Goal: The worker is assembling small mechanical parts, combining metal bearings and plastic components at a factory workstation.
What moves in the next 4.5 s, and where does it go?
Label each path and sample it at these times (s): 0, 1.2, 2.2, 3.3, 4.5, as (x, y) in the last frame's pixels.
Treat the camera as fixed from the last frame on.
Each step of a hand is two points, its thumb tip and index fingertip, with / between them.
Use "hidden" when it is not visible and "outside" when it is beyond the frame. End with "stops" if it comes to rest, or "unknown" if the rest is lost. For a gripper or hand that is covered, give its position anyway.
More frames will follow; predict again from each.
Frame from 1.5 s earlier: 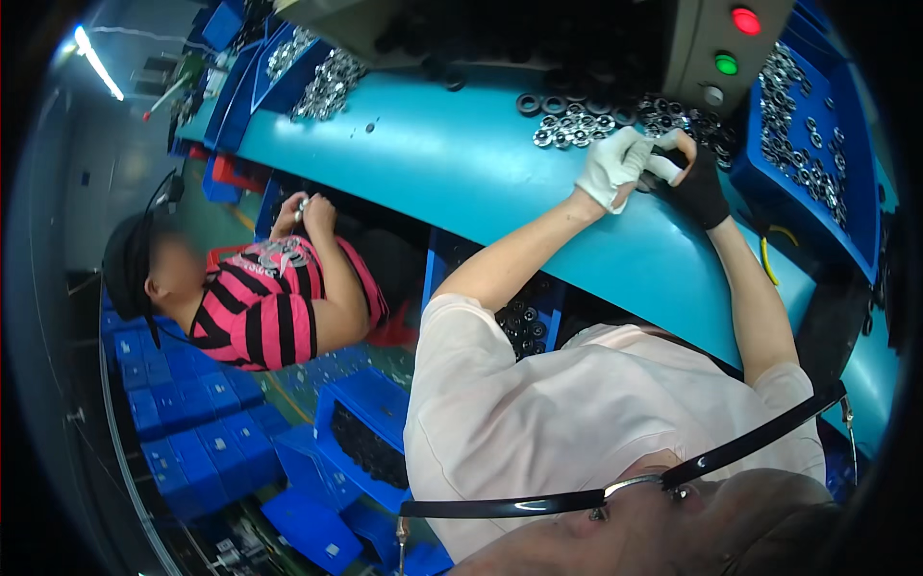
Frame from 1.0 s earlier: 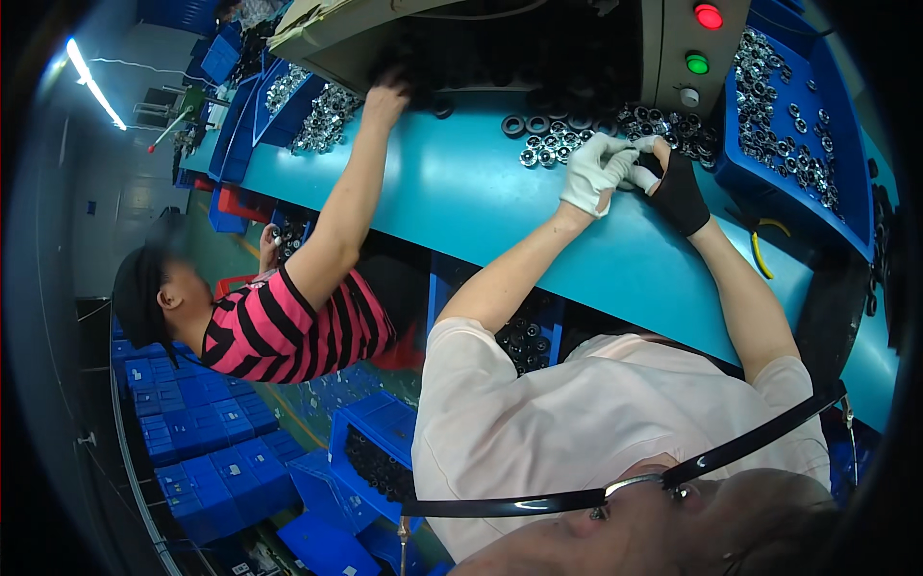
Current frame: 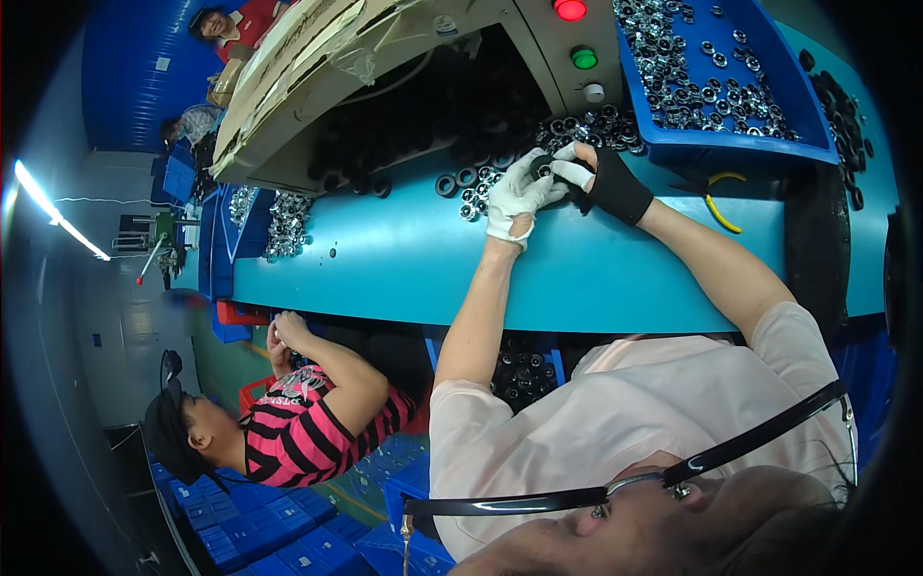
left hand: (549, 180)/(541, 154) (541, 158)/(550, 156) (503, 361)/(499, 363) (508, 43)/(494, 26) (559, 162)/(535, 142)
right hand: (557, 171)/(554, 172) (561, 165)/(553, 150) (584, 125)/(579, 112) (568, 174)/(548, 155) (583, 133)/(568, 114)

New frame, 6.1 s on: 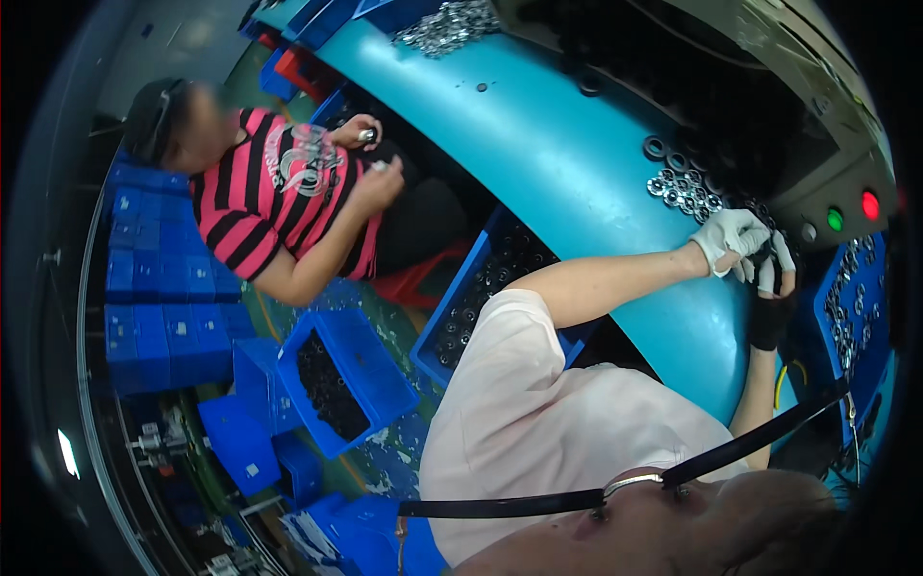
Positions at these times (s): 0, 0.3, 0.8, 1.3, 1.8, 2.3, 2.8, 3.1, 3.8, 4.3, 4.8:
black rubber tire: (761, 245) (758, 237) (738, 232) (736, 227) (745, 237) (738, 225) (738, 226) (742, 235) (741, 238) (750, 239) (770, 229)
left hand: (761, 231)/(762, 238) (754, 221)/(754, 226) (737, 210)/(739, 222) (734, 204)/(736, 220) (742, 219)/(745, 224) (733, 197)/(746, 223) (736, 201)/(746, 222) (737, 218)/(740, 225) (739, 227)/(741, 221) (746, 249)/(750, 230) (770, 254)/(767, 229)
right hand: (767, 256)/(775, 233) (759, 253)/(770, 231) (750, 253)/(765, 234) (752, 252)/(766, 231) (745, 258)/(757, 237) (750, 256)/(765, 238) (745, 256)/(763, 237) (741, 256)/(757, 239) (736, 254)/(754, 235) (742, 254)/(760, 224) (761, 241)/(768, 223)

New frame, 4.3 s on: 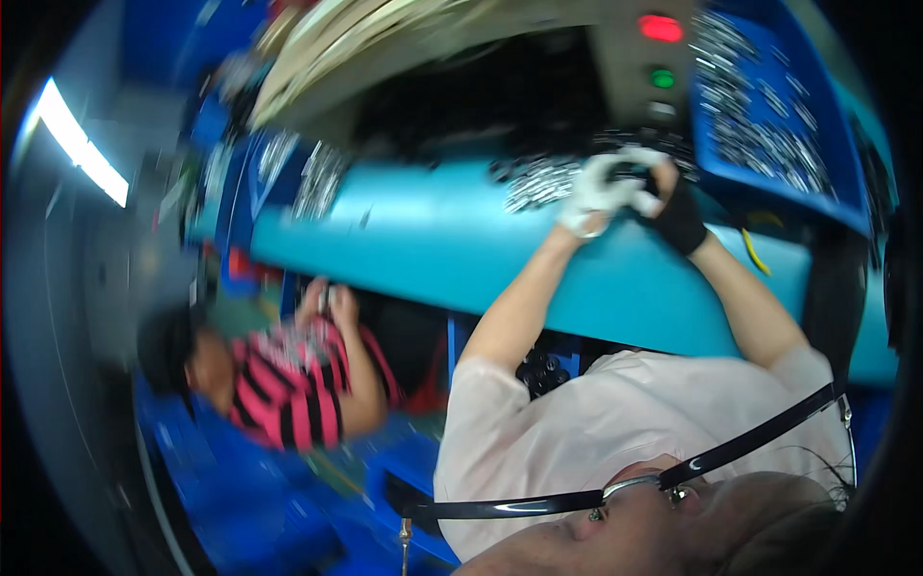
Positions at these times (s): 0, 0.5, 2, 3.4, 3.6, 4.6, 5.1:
black rubber tire: (629, 173) (644, 144) hidden hidden hidden hidden hidden
black rubber tire: hidden hidden hidden hidden hidden (572, 113) (595, 139)
left hand: (631, 185)/(626, 164) (660, 165)/(643, 145) (615, 190)/(605, 171) (496, 350)/(493, 335) (523, 206)/(529, 190) (565, 108)/(561, 98) (612, 161)/(609, 151)
right hand: (631, 192)/(625, 154) (646, 161)/(641, 140) (623, 212)/(621, 191) (646, 178)/(645, 160) (644, 183)/(641, 165) (620, 170)/(618, 149) (624, 180)/(617, 165)

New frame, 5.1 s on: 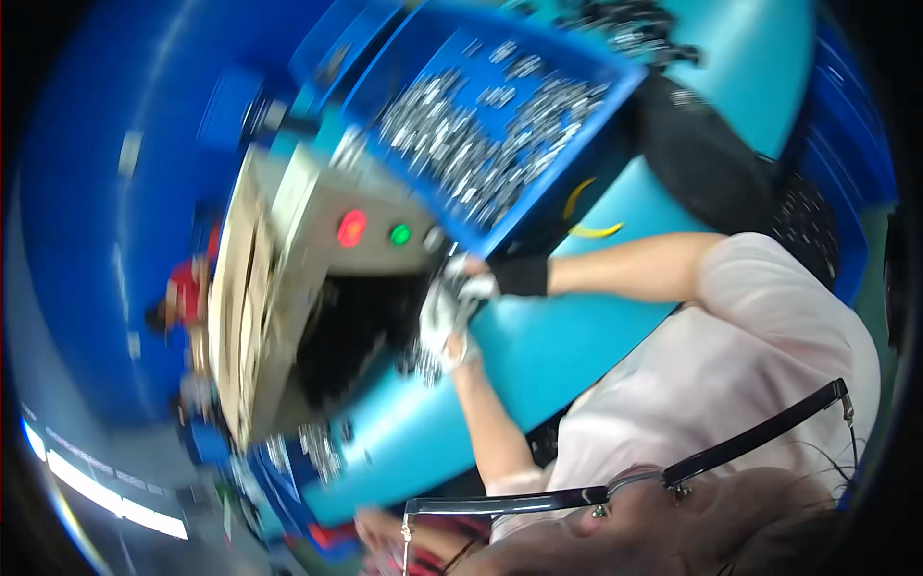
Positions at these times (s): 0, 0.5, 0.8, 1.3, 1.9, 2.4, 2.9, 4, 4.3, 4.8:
black rubber tire: (420, 292) (449, 292) (448, 291) (446, 292) (445, 292) (448, 292) (448, 292) (454, 293) hidden hidden
left hand: (438, 300)/(436, 288) (437, 301)/(436, 287) (436, 301)/(433, 287) (442, 305)/(450, 290) (417, 299)/(447, 283) (422, 300)/(452, 286) (423, 302)/(452, 286) (466, 294)/(451, 282) (470, 293)/(461, 286) (448, 301)/(455, 287)
right hand: (458, 301)/(446, 295) (466, 298)/(451, 279) (465, 295)/(449, 277) (471, 317)/(450, 304) (472, 294)/(453, 284) (469, 295)/(449, 275) (470, 294)/(448, 275) (476, 305)/(455, 286) (482, 299)/(472, 283) (464, 304)/(466, 292)

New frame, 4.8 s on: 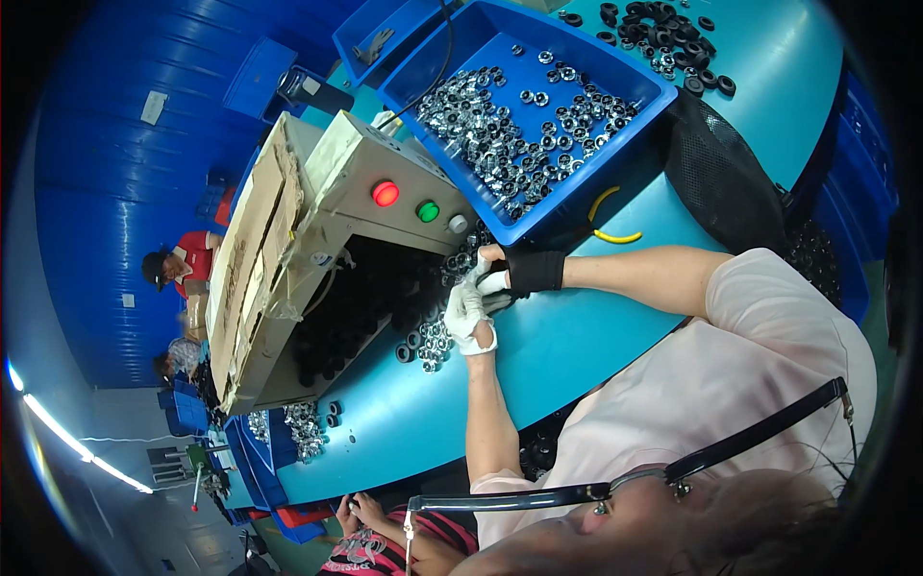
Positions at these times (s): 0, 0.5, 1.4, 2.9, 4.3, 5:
left hand: (465, 287)/(473, 276) (464, 283)/(468, 271) (479, 276)/(471, 275) (485, 287)/(430, 266) (455, 282)/(473, 280) (450, 284)/(462, 283)
right hand: (481, 293)/(483, 282) (478, 284)/(471, 278) (489, 288)/(468, 272) (483, 282)/(461, 255) (482, 280)/(467, 266) (477, 283)/(463, 269)

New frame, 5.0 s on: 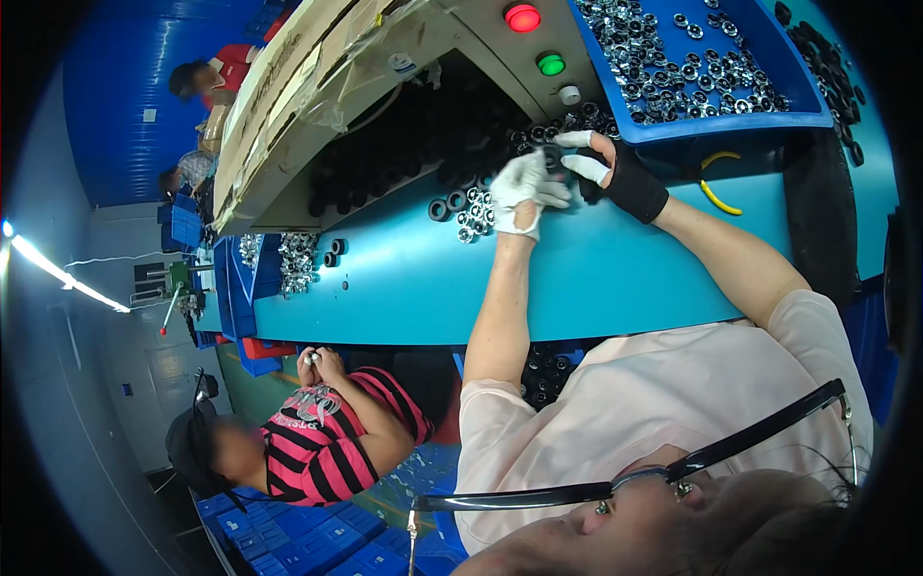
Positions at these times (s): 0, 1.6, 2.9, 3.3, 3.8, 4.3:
chrome metal hub: hidden (574, 157) (557, 173) (554, 175) (549, 183) hidden
left hand: (536, 154)/(546, 159) (462, 76)/(459, 67) (515, 182)/(544, 189) (506, 184)/(539, 187) (521, 184)/(545, 185) (537, 193)/(541, 185)
right hand: (569, 166)/(557, 146) (577, 173)/(569, 144) (563, 193)/(552, 162) (562, 192)/(553, 161) (557, 199)/(547, 169) (551, 212)/(544, 192)

